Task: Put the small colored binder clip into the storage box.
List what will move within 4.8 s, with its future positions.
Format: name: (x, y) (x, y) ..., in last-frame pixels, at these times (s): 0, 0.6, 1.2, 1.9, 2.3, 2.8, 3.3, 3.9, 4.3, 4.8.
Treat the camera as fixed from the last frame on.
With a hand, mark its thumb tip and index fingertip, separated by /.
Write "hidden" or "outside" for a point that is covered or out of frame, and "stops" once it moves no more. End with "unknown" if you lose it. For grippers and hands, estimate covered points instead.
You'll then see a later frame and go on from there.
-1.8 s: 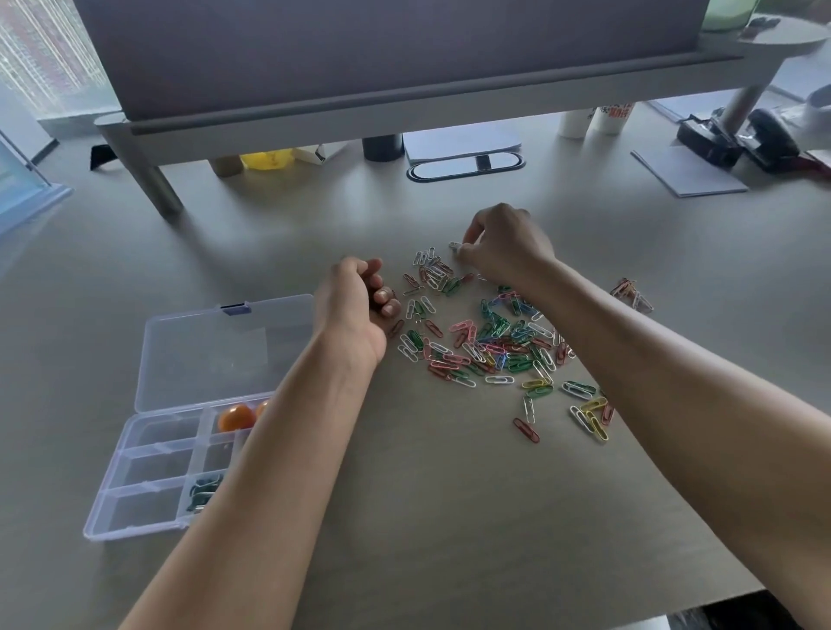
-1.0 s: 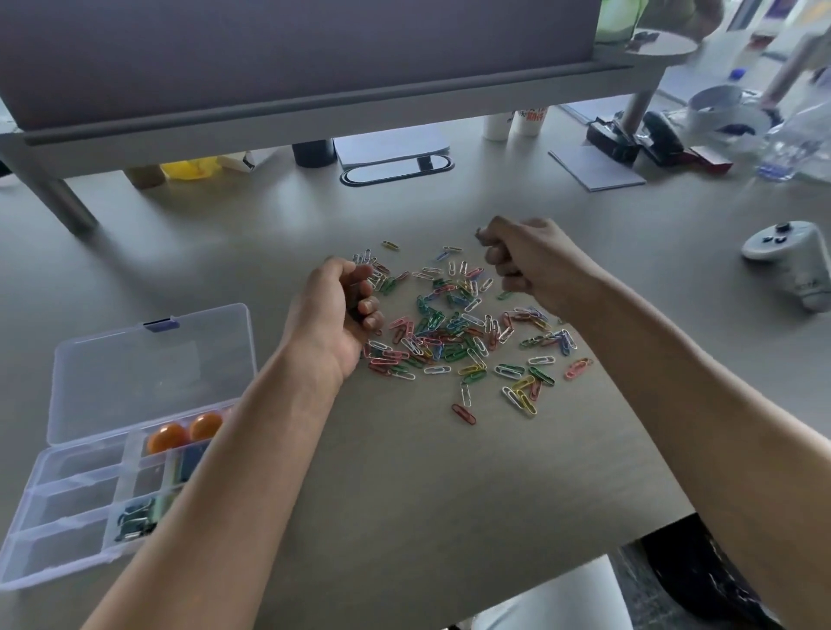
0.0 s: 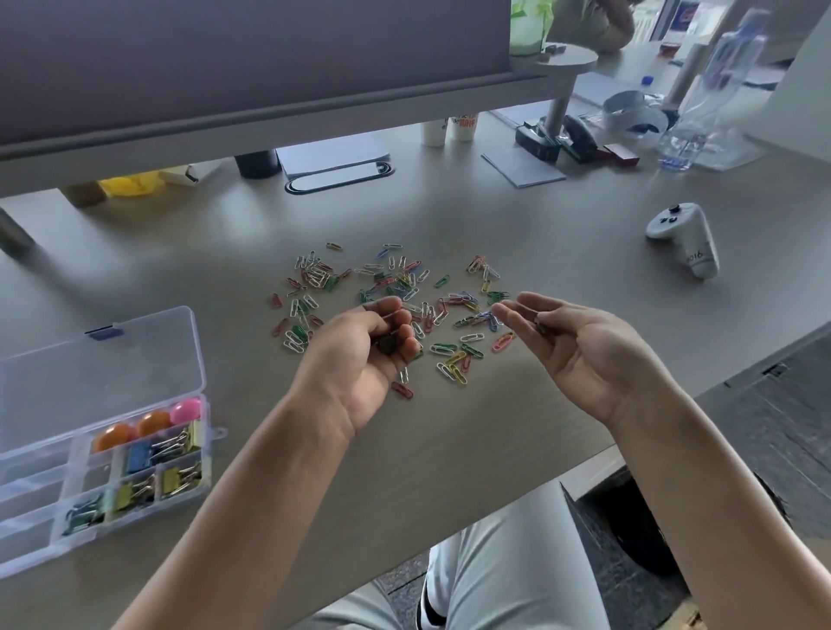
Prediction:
bunch of small binder clips: (387, 342) (312, 407) (310, 403) (324, 377) (332, 377) (324, 390) (142, 496) hidden hidden hidden
bunch of small binder clips: (541, 325) (466, 353) (437, 362) hidden hidden hidden (309, 376) (267, 420) (268, 421) (257, 417)
left hand: (388, 333)/(400, 309) (315, 426)/(335, 369) (306, 401)/(329, 379) (315, 367)/(343, 354) (325, 364)/(354, 352) (321, 375)/(348, 358) (160, 478)/(157, 434) (25, 456)/(53, 429) (73, 472)/(92, 438) (83, 465)/(70, 407)
right hand: (537, 321)/(514, 303) (461, 332)/(432, 330) (414, 337)/(389, 337) (383, 267)/(372, 261) (370, 268)/(370, 265) (371, 298)/(374, 305) (278, 350)/(255, 360) (228, 403)/(198, 404) (228, 404)/(203, 401) (216, 402)/(187, 401)

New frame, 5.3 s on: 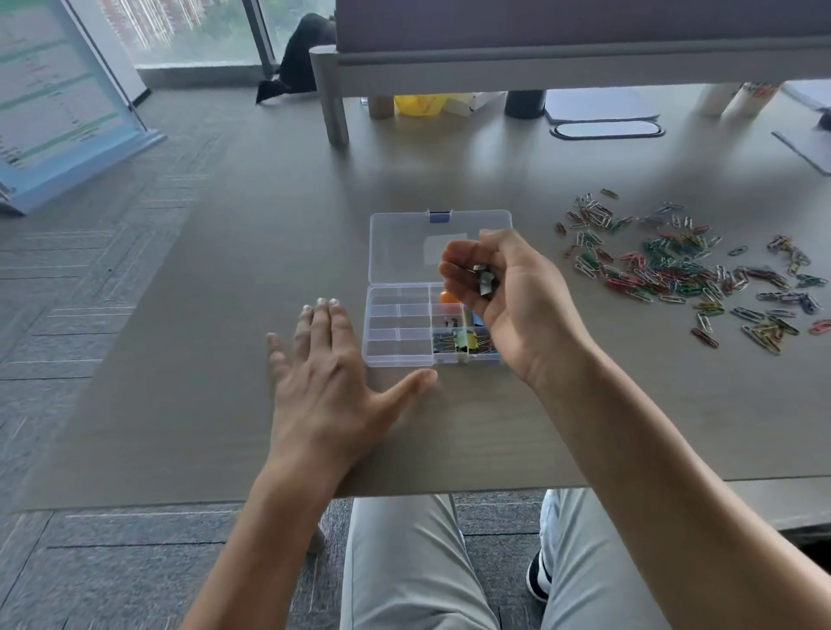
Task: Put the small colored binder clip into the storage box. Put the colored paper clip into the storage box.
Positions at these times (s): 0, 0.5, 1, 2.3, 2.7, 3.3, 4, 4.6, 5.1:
bunch of small binder clips: (484, 279) (466, 280) (448, 314) stops
pile of colored paper clips: (675, 266) (675, 266) (675, 266) (675, 266) (695, 261) (642, 265) (629, 277) (709, 280) (665, 278)
left hand: (434, 364)/(331, 294) (427, 356)/(342, 301) (424, 356)/(341, 301) (720, 343)/(641, 250) (679, 287)/(596, 234) (638, 234)/(580, 201) (606, 226)/(572, 200) (727, 217)/(691, 254) (680, 285)/(619, 253)
right hand: (480, 242)/(452, 252) (472, 233)/(434, 257) (473, 225)/(426, 253) (763, 346)/(787, 317) (762, 277)/outside (646, 193)/(641, 173) (638, 232)/(603, 226) outside/(784, 225) (707, 249)/(714, 227)

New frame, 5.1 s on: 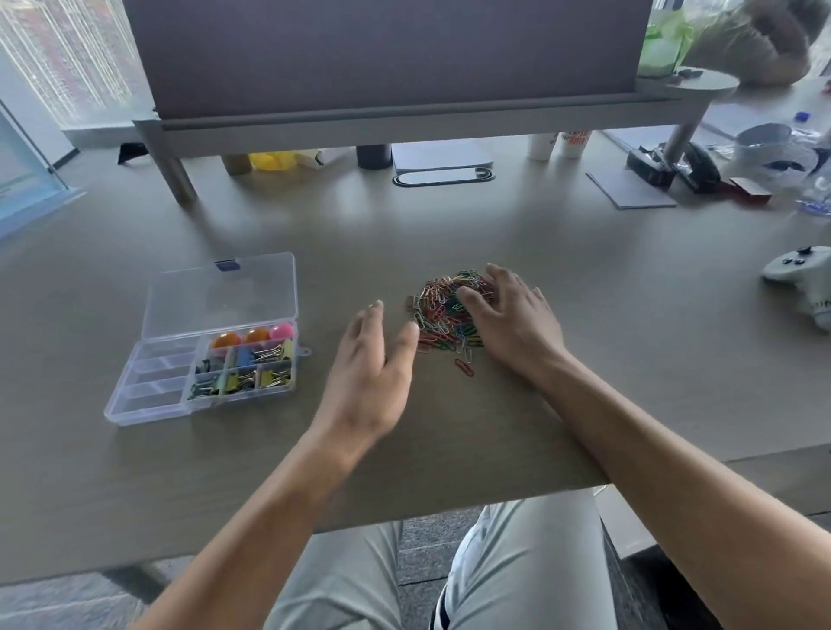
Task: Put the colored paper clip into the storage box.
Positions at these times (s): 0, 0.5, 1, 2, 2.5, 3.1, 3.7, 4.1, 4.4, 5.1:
pile of colored paper clips: (448, 312) (430, 333) (475, 334) (481, 333) (460, 326) (453, 323) (495, 328) stops
handful of colored paper clips: hidden hidden hidden hidden (429, 283) (407, 286) (391, 292) (351, 298) (269, 310) hidden
handful of colored paper clips: hidden hidden hidden hidden hidden hidden (437, 298) (446, 299) (397, 319) (301, 349)
left hand: (410, 322)/(379, 294) (420, 366)/(376, 313) (480, 321)/(417, 286) (473, 254)/(457, 286) (427, 250)/(427, 273) (418, 269)/(411, 279) (400, 271)/(394, 286) (358, 275)/(350, 291) (280, 282)/(266, 303) (148, 321)/(143, 360)
right hand: (464, 285)/(488, 263) (432, 305)/(415, 307) (552, 301)/(526, 309) (547, 302)/(538, 317) (441, 338)/(482, 278) (433, 324)/(472, 295) (450, 291)/(472, 303) (454, 270)/(470, 303) (390, 292)/(384, 310) (286, 313)/(281, 334)

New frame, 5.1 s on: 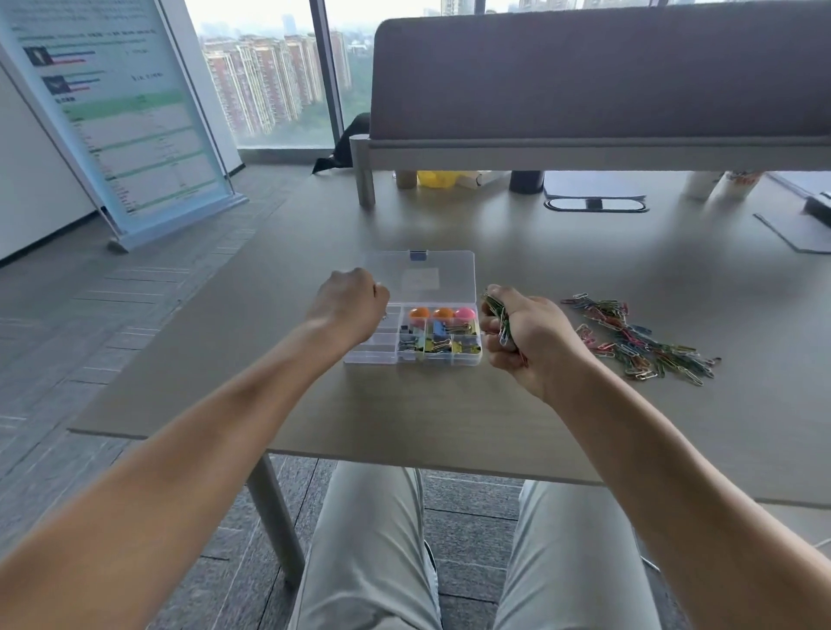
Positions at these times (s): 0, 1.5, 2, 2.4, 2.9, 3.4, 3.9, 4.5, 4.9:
handful of colored paper clips: (500, 323) (482, 336) (457, 324) (399, 296) (367, 297) (364, 318) (367, 312) (344, 319) (373, 316)
left hand: (372, 286)/(364, 315) (415, 283)/(400, 305) (375, 251)/(356, 288) (329, 296)/(326, 299) (322, 299)/(322, 303) (327, 303)/(324, 305) stops
right hand: (491, 293)/(488, 308) (474, 302)/(465, 324) (454, 292)/(442, 310) (400, 280)/(390, 295) (371, 288)/(383, 300) (370, 299)/(380, 308) (369, 281)/(379, 290) (344, 283)/(363, 309) (373, 292)/(361, 296)

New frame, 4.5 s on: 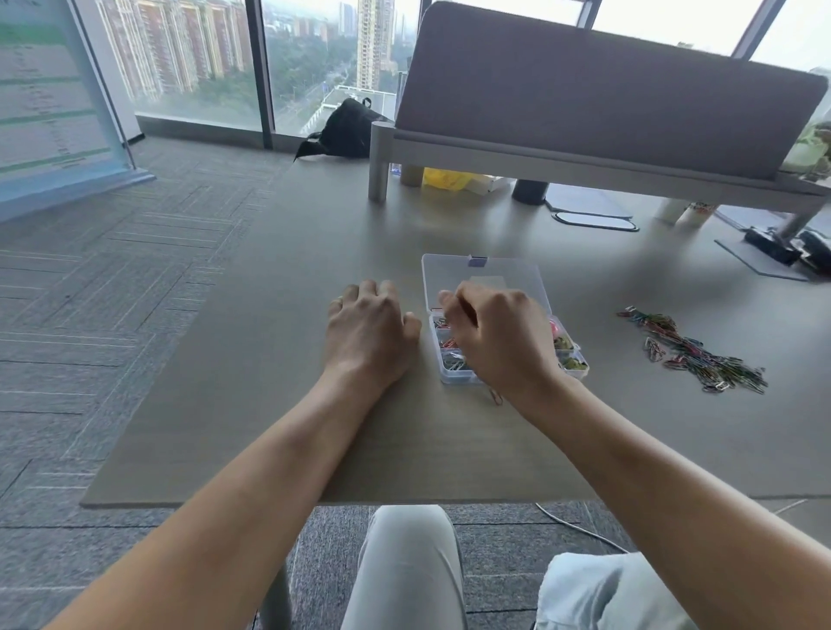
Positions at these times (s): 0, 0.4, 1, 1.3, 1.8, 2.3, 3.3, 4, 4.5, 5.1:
pile of colored paper clips: (693, 355) (693, 355) (693, 355) (693, 355) (693, 355) (693, 355) (693, 355) (648, 353) (695, 361) (719, 382)
left hand: (405, 312)/(390, 312) (404, 315)/(392, 311) (407, 313)/(392, 312) (410, 311)/(393, 311) (411, 309)/(393, 311) (465, 404)/(456, 383) (651, 385)/(648, 393) (635, 341)/(645, 333) (677, 331)/(641, 336) (735, 342)/(712, 350)
right hand: (448, 290)/(471, 321) (457, 301)/(437, 304) (445, 309)/(443, 310) (446, 308)/(444, 308) (466, 313)/(462, 312) (558, 369)/(540, 371) (754, 389)/(772, 374) (651, 324)/(626, 306) (739, 322)/(711, 312) (792, 341)/(768, 342)

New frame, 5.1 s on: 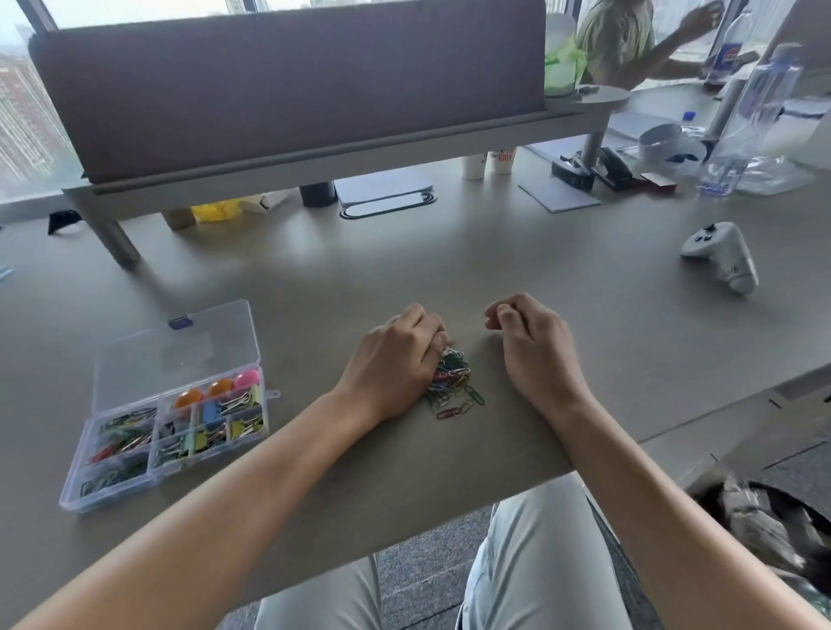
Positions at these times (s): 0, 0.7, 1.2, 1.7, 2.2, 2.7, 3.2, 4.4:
pile of colored paper clips: (449, 375) (371, 388) (381, 392) (364, 380) (406, 377) (471, 379) (351, 418) (351, 418)
handful of colored paper clips: hidden hidden hidden (400, 348) (450, 335) (500, 321) (503, 322) (398, 348)
handful of colored paper clips: hidden hidden hidden hidden (404, 351) (442, 362) (462, 352) (310, 344)
left hand: (443, 333)/(437, 343) (308, 350)/(333, 353) (300, 372)/(319, 380) (345, 370)/(341, 367) (416, 348)/(372, 322) (471, 370)/(436, 353) (470, 332)/(442, 350) (309, 302)/(281, 352)
right hand: (506, 310)/(488, 316) (343, 385)/(423, 313) (390, 355)/(437, 320) (391, 352)/(421, 347) (455, 316)/(474, 335) (509, 295)/(514, 334) (515, 293)/(519, 334) (379, 324)/(392, 344)

